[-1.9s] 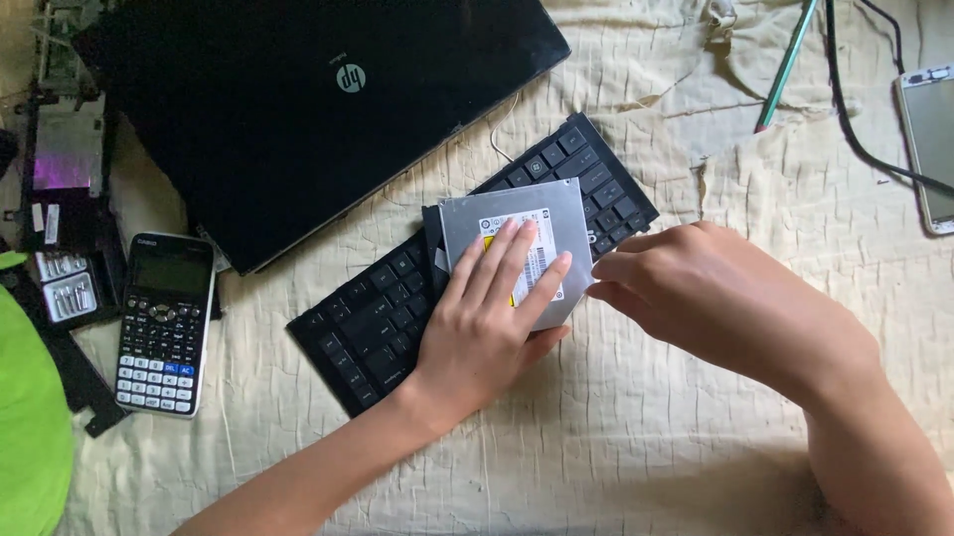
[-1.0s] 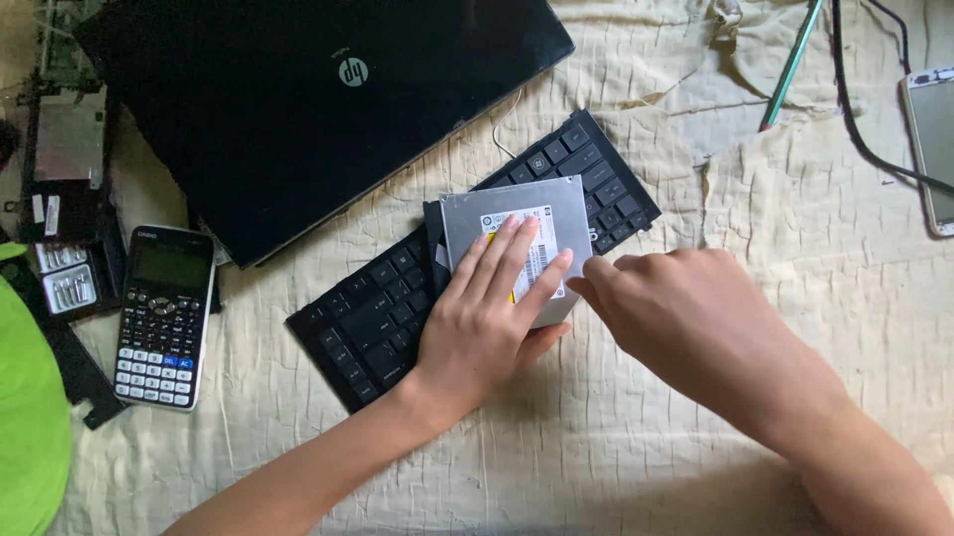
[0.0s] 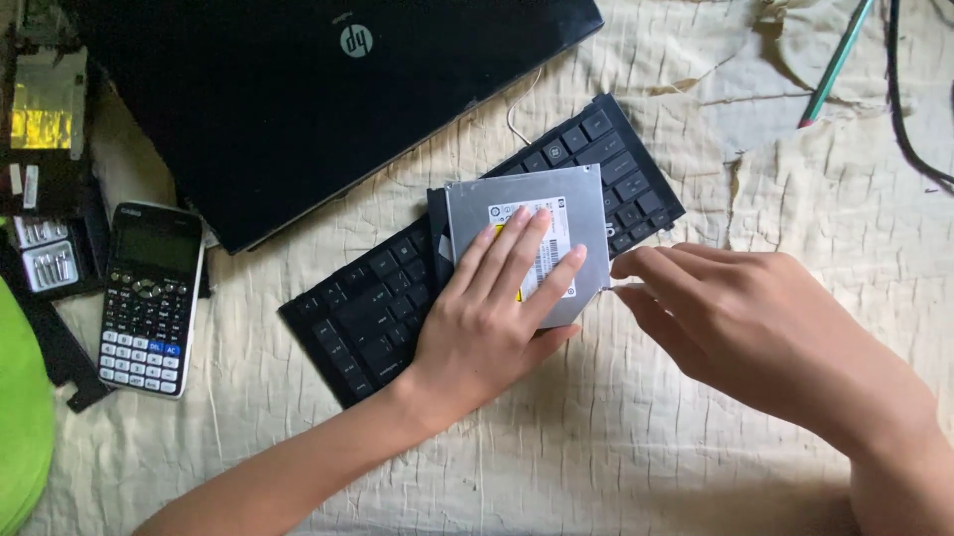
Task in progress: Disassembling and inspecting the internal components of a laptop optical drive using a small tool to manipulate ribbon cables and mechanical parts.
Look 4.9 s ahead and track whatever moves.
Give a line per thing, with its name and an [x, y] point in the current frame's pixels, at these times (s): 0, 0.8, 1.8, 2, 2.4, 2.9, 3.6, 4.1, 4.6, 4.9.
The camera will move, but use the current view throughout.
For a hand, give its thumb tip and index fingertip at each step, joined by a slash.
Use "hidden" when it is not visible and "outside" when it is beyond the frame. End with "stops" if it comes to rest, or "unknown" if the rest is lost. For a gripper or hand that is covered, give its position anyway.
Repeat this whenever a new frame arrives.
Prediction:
left hand: [584, 323]/[582, 252] [582, 323]/[581, 253] [582, 326]/[566, 266] [580, 326]/[583, 252] [582, 330]/[581, 253] [579, 325]/[577, 250] [572, 327]/[572, 250] stops
right hand: [625, 305]/[629, 287] [615, 282]/[624, 296] [611, 293]/[568, 256] [619, 303]/[568, 271] [607, 296]/[584, 269] [618, 305]/[617, 314] [614, 303]/[609, 298] [595, 295]/[619, 279] [601, 302]/[613, 268] [611, 294]/[594, 250]

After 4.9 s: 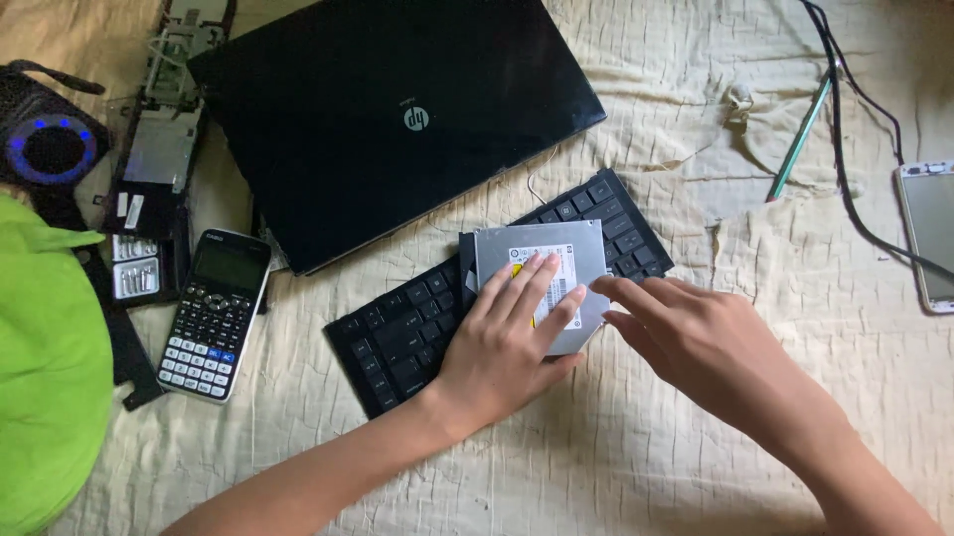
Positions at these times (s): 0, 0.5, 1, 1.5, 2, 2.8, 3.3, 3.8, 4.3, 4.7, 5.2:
small white-handled screwdriver: hidden hidden hidden [627, 326] hidden hidden hidden hidden [672, 291] [701, 251] [717, 187]
right hand: [614, 328]/[601, 290] [615, 333]/[602, 301] [615, 335]/[602, 301] [620, 341]/[597, 299] [616, 334]/[615, 298] [614, 329]/[604, 302] [615, 337]/[610, 310] [605, 327]/[599, 302] [652, 316]/[639, 306] [685, 262]/[673, 249] [719, 194]/[713, 185]

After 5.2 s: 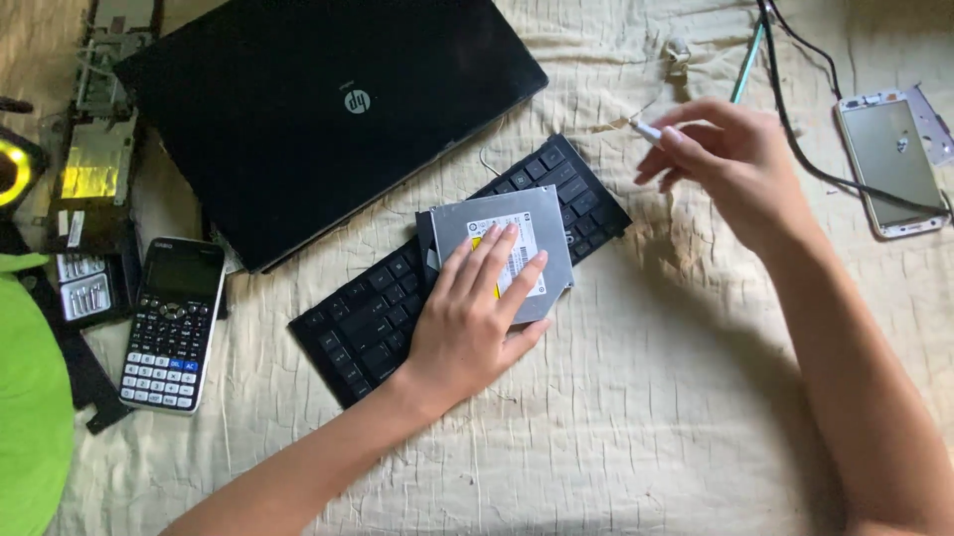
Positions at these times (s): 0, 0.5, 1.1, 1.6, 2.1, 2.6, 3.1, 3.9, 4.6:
small white-handled screwdriver: [656, 137] [668, 147] [681, 157] [671, 160] [661, 170] [707, 147] [473, 164] hidden hidden
left hand: [548, 324]/[544, 257] [549, 323]/[543, 255] [552, 322]/[544, 255] [551, 323]/[548, 256] [551, 325]/[552, 258] [520, 327]/[490, 236] [509, 337]/[492, 260] [504, 339]/[478, 240] [500, 339]/[484, 245]
right hand: [658, 143]/[652, 136] [665, 138]/[648, 140] [651, 132]/[639, 143] [640, 147]/[639, 150] [631, 161]/[638, 170] [672, 145]/[663, 118] [443, 194]/[471, 187] [421, 169]/[430, 166] [419, 177]/[426, 173]

